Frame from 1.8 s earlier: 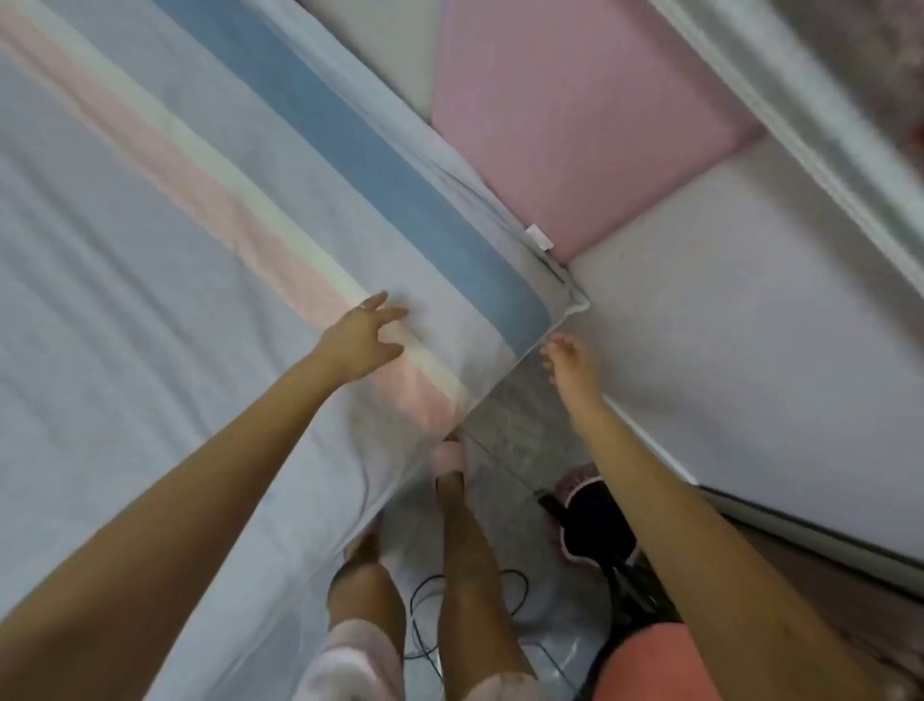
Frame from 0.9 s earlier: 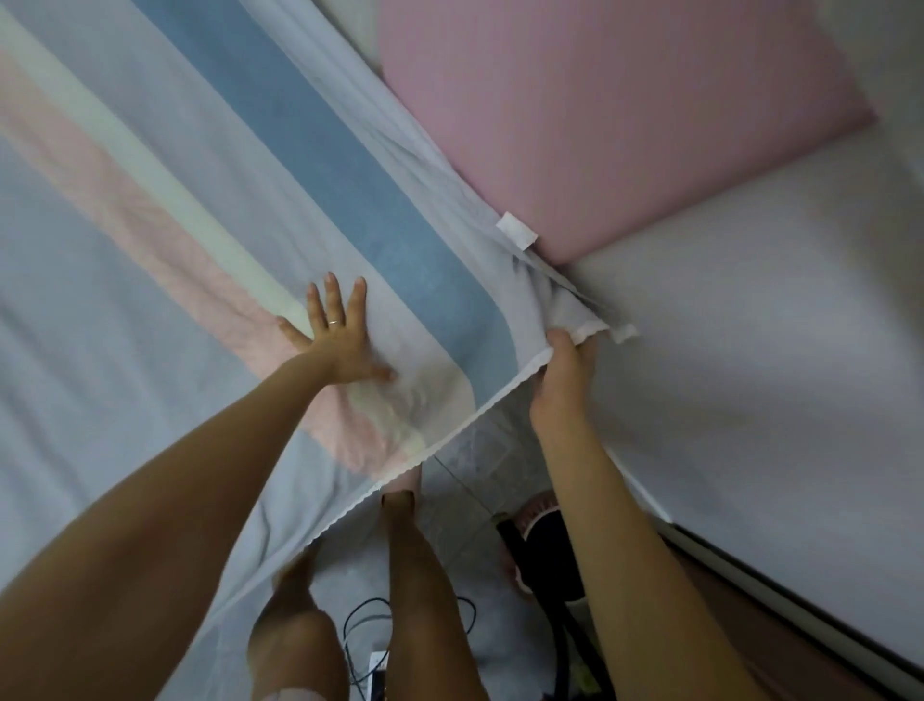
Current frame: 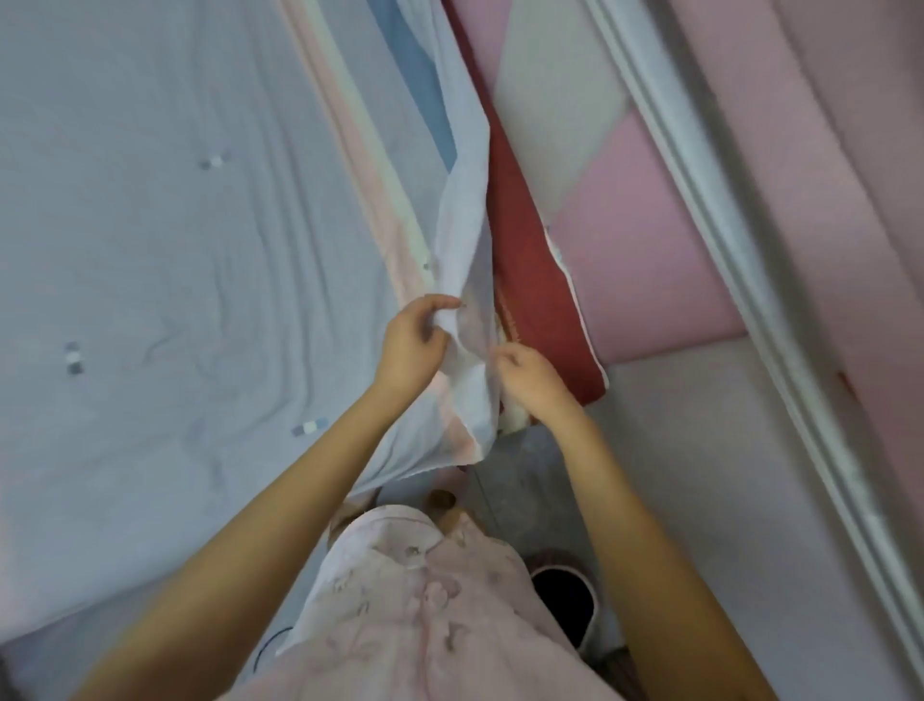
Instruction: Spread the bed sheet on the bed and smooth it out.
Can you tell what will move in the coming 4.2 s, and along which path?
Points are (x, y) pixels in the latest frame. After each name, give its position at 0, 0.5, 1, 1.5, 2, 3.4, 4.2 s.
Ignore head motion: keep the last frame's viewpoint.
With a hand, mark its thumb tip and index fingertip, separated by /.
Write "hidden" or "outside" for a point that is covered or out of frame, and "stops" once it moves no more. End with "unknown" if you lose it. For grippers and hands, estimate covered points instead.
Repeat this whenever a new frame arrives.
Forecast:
grey-blue striped bed sheet: (224, 267) (69, 235) (106, 232) (157, 227) (198, 229) outside outside
left hand: (431, 334)/(456, 305) (458, 365)/(404, 308) (551, 289)/(554, 294) (571, 310)/(552, 295) (569, 344)/(576, 345) outside outside
right hand: (491, 356)/(485, 347) (463, 290)/(439, 287) (478, 253)/(519, 261) (533, 247)/(526, 168) (569, 245)/(565, 233) outside outside

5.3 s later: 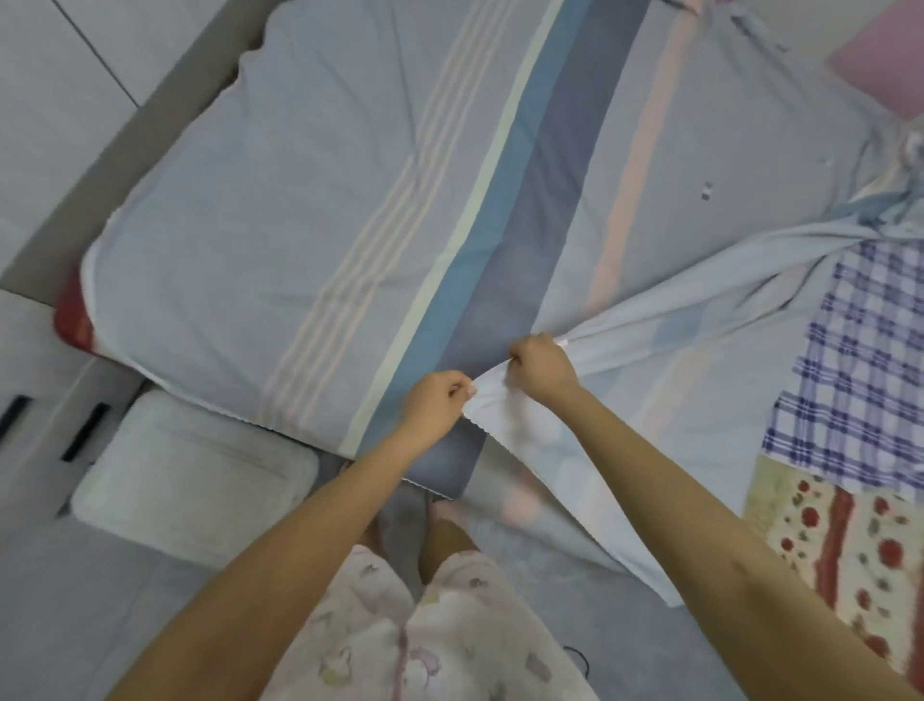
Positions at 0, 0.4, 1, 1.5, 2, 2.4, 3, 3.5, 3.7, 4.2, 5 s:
grey-blue striped bed sheet: (498, 238) (452, 255) (404, 204) (377, 153) (355, 141) (334, 148) (316, 152) (347, 145) (349, 146) (356, 135) (378, 162)
left hand: (469, 390)/(472, 398) (418, 368)/(418, 376) (318, 240)/(295, 216) (294, 182)/(293, 184) (262, 162)/(240, 148) (250, 152)/(199, 114) (199, 126)/(205, 125) (281, 99)/(234, 66) (279, 96)/(253, 81) (245, 61)/(248, 60) (291, 180)/(280, 152)
right hand: (529, 364)/(523, 374) (462, 350)/(458, 359) (387, 238)/(406, 226) (362, 169)/(365, 174) (333, 173)/(340, 162) (335, 175)/(342, 159) (333, 171)/(334, 149) (336, 176)/(337, 155) (337, 177)/(338, 158) (334, 178)/(333, 151) (332, 181)/(328, 155)

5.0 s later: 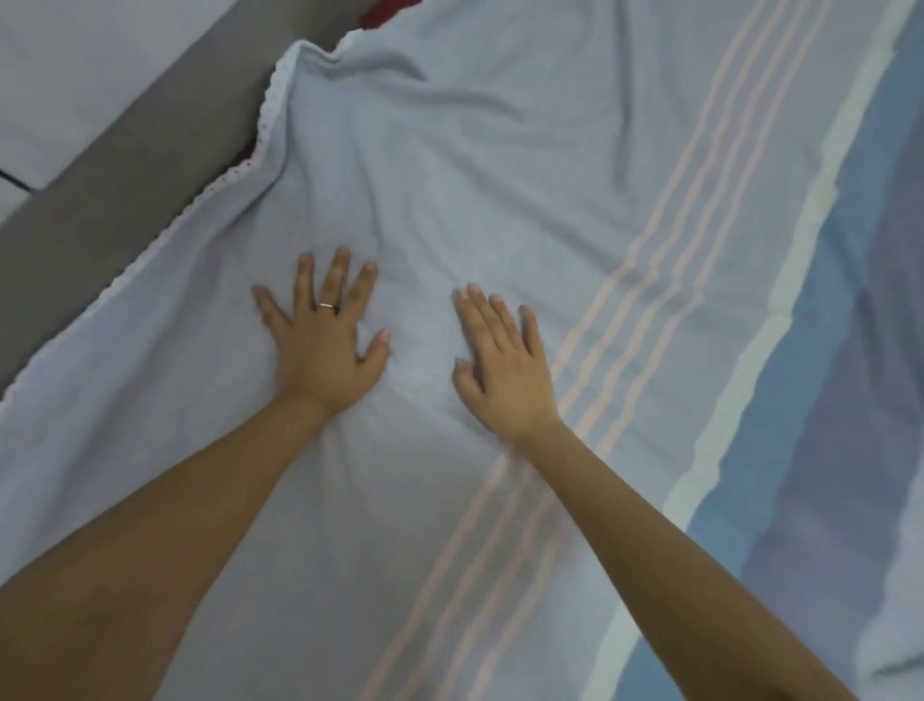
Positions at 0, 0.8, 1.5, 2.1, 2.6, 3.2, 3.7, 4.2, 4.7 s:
grey-blue striped bed sheet: (577, 332) (491, 576) outside outside (395, 699) outside (635, 638) outside outside
left hand: (383, 337)/(368, 271) (243, 689)/(205, 602) outside outside outside outside outside outside outside
right hand: (470, 356)/(469, 296) (475, 686)/(465, 604) outside outside outside outside outside outside outside

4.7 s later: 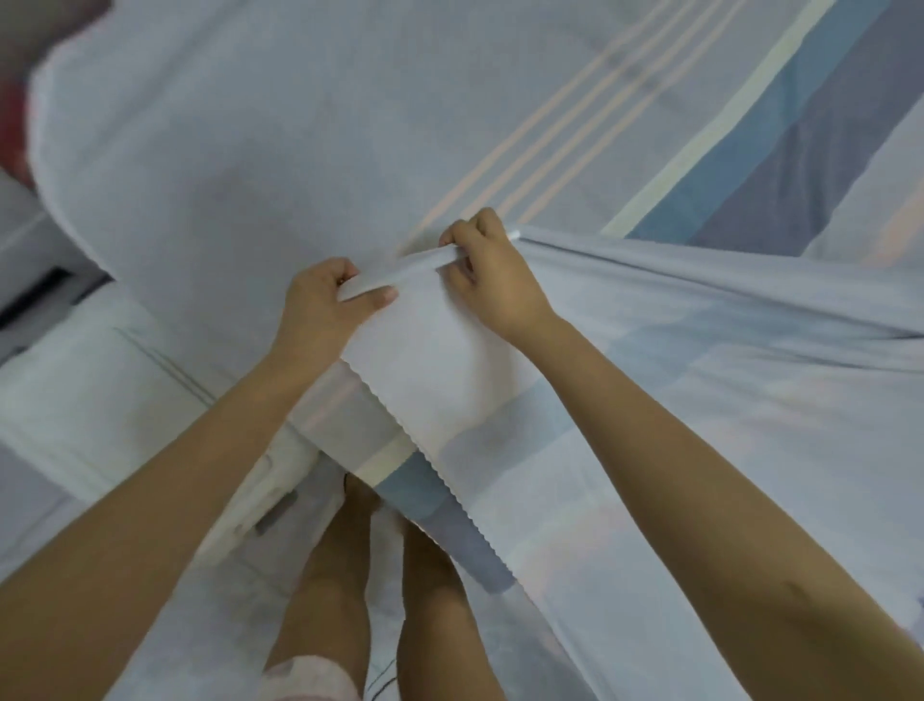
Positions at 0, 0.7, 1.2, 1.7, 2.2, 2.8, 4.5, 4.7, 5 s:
grey-blue striped bed sheet: (592, 304) (338, 206) (343, 220) (298, 189) (291, 191) (270, 193) (418, 130) (409, 118) (393, 117)
left hand: (396, 290)/(354, 300) (62, 130)/(13, 140) (97, 178)/(100, 193) outside outside outside (264, 160)/(125, 99) (267, 165)/(126, 97) (270, 172)/(129, 99)
right hand: (455, 267)/(449, 253) (115, 62)/(118, 71) (268, 116)/(260, 100) (191, 9)/outside (145, 34)/(146, 32) outside/(81, 2) unknown

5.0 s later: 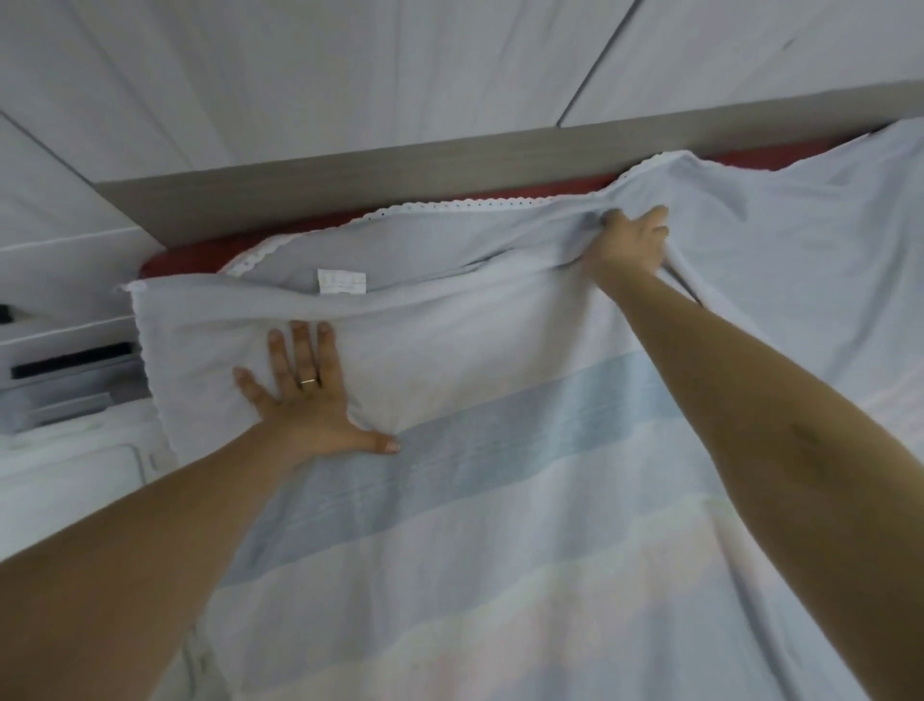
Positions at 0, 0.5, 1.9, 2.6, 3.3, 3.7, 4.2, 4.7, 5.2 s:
grey-blue striped bed sheet: (563, 448) (543, 446) (543, 447) (489, 436) (467, 435) (462, 437) (485, 433) (476, 431) (462, 430)
left hand: (410, 451)/(315, 319) (404, 449)/(314, 322) (402, 405)/(315, 322) (260, 244)/(271, 232) (272, 255)/(256, 241) (233, 234)/(225, 233) (267, 230)/(257, 226) (249, 225)/(241, 233) (234, 219)/(223, 226)
right hand: (610, 242)/(608, 223) (496, 272)/(487, 267) (534, 281)/(521, 255) (493, 271)/(479, 249) (451, 196)/(448, 193) (467, 189)/(458, 192) (574, 247)/(578, 216) (490, 192)/(488, 192) (473, 186)/(485, 187)

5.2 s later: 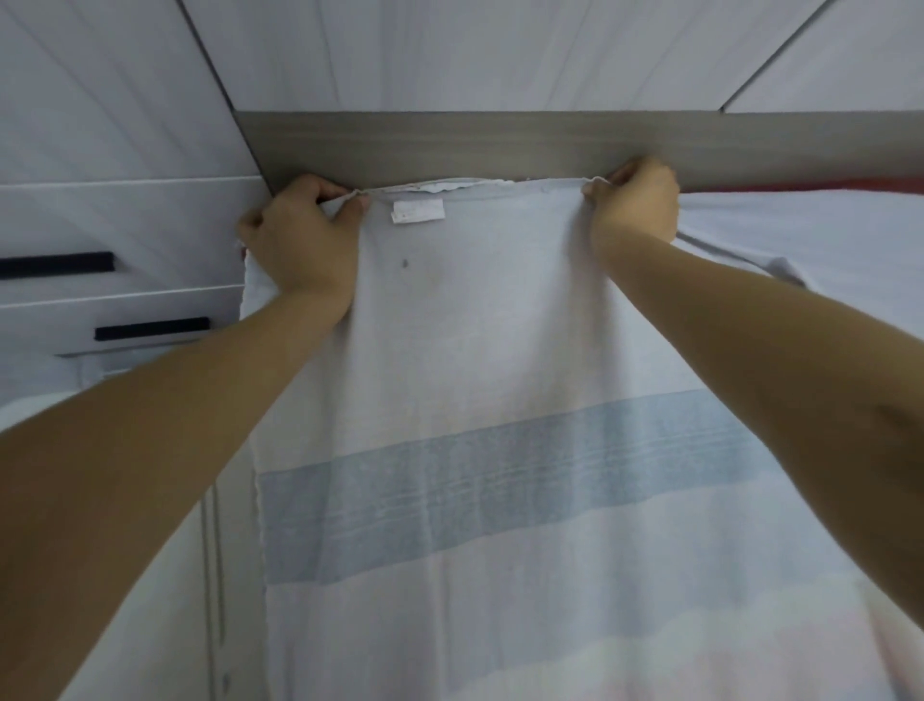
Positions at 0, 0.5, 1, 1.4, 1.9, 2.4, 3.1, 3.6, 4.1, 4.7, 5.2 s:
grey-blue striped bed sheet: (563, 448) (548, 453) (553, 460) (542, 501) (591, 638) outside outside outside outside outside outside
left hand: (356, 179)/(340, 188) (361, 184)/(341, 188) (326, 259)/(293, 243) (259, 261)/(225, 264) (290, 530)/(265, 519) (265, 545)/(274, 531) (209, 538)/(200, 545) (192, 521)/(182, 552) outside outside outside
right hand: (603, 177)/(615, 180) (484, 206)/(463, 175) (484, 200)/(482, 200) (412, 282)/(433, 218) outside/(399, 678) outside outside outside outside outside outside

